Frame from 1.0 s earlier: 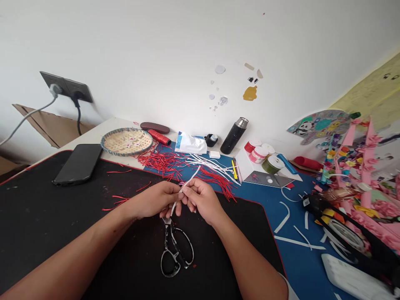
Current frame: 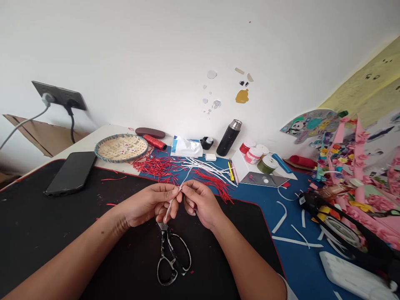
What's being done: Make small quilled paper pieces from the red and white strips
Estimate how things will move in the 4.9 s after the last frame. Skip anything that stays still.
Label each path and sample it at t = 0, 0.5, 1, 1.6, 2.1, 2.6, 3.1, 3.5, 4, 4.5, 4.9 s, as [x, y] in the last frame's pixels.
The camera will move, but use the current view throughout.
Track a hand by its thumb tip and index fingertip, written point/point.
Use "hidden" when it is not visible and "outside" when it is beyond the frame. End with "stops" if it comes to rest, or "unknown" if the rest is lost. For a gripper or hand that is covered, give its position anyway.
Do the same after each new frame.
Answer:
white paper strip: [179, 189] [180, 187] [179, 188] [181, 189] [181, 190] [178, 192] [178, 195] [176, 199] [174, 199] stops
left hand: [182, 190]/[179, 201] [188, 190]/[180, 199] [186, 190]/[178, 201] [185, 193]/[180, 205] [187, 198]/[177, 208] [184, 196]/[179, 208] [186, 198]/[181, 207] [188, 198]/[180, 208] [184, 192]/[180, 203] [183, 192]/[180, 204] [184, 190]/[177, 203]

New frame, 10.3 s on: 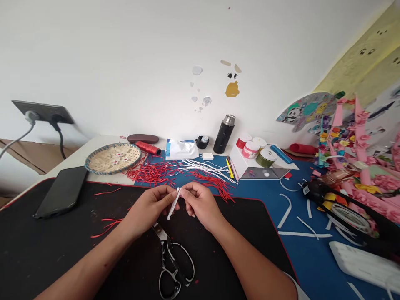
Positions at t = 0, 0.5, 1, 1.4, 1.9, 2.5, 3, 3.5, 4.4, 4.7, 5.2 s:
white paper strip: [174, 203] [171, 204] [171, 205] [172, 206] [172, 206] [171, 204] [171, 205] [171, 207] [170, 209] [176, 199] [179, 193]
left hand: [183, 191]/[179, 203] [179, 191]/[178, 200] [178, 191]/[180, 199] [180, 195]/[186, 193] [178, 195]/[187, 194] [177, 195]/[184, 182] [178, 196]/[185, 182] [178, 198]/[185, 183] [179, 197]/[186, 185] [182, 204]/[187, 186] [177, 196]/[181, 206]

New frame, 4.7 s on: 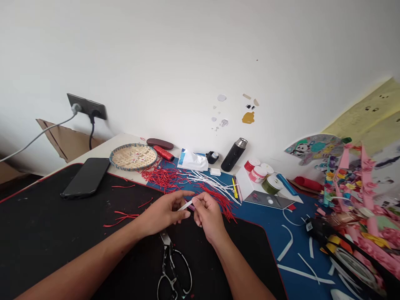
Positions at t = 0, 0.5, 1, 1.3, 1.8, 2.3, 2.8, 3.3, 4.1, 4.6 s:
left hand: [191, 212]/[196, 196] [187, 204]/[188, 214] [186, 203]/[189, 206] [186, 202]/[186, 209] [186, 204]/[179, 216] [186, 205]/[180, 216] [189, 204]/[184, 215] [187, 196]/[180, 209] [187, 204]/[180, 215] [188, 203]/[181, 215]
right hand: [193, 196]/[196, 204] [193, 195]/[196, 203] [191, 197]/[194, 204] [190, 197]/[190, 204] [187, 202]/[186, 209] [186, 202]/[186, 211] [188, 200]/[189, 209] [188, 201]/[190, 209] [188, 199]/[188, 209] [191, 196]/[189, 208]

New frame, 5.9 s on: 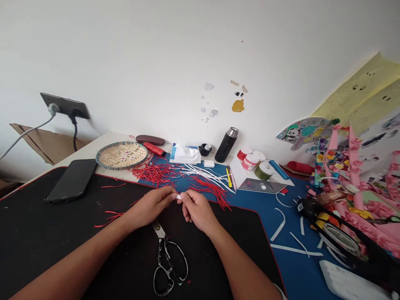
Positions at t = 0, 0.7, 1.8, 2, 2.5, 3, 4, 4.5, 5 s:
white paper strip: [179, 197] [170, 191] [172, 186] [176, 191] [179, 196] [180, 195] [178, 199] [176, 198] [173, 199]
pink quilling tool: [179, 203] hidden [176, 197] hidden hidden hidden [177, 194] stops
left hand: [180, 194]/[174, 203] [178, 195]/[177, 195] [177, 190]/[176, 197] [180, 196]/[176, 205] [183, 201]/[176, 214] [183, 199]/[175, 213] [181, 194]/[173, 198] [177, 196]/[180, 197] [176, 195]/[175, 199]
right hand: [180, 192]/[178, 202] [176, 195]/[177, 207] [178, 193]/[176, 201] [181, 191]/[180, 199] [181, 192]/[183, 200] [179, 192]/[180, 198] [173, 201]/[173, 204] [173, 199]/[172, 211] [172, 199]/[170, 209]

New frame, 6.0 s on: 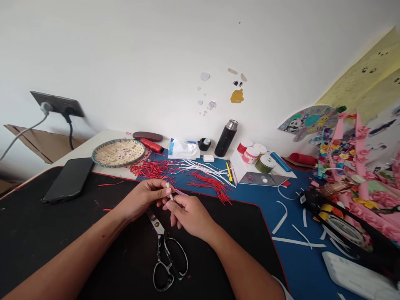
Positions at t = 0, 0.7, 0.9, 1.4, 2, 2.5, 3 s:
left hand: [174, 190]/[172, 194] [174, 190]/[171, 194] [174, 190]/[171, 193] [171, 185]/[169, 185] [174, 190]/[172, 191] [175, 194]/[174, 196] [176, 194]/[178, 189]
right hand: [166, 203]/[162, 212] [166, 207]/[167, 221] [168, 205]/[169, 219] [172, 197]/[169, 205] [171, 198]/[169, 195] [172, 198]/[168, 199] [173, 194]/[173, 199]

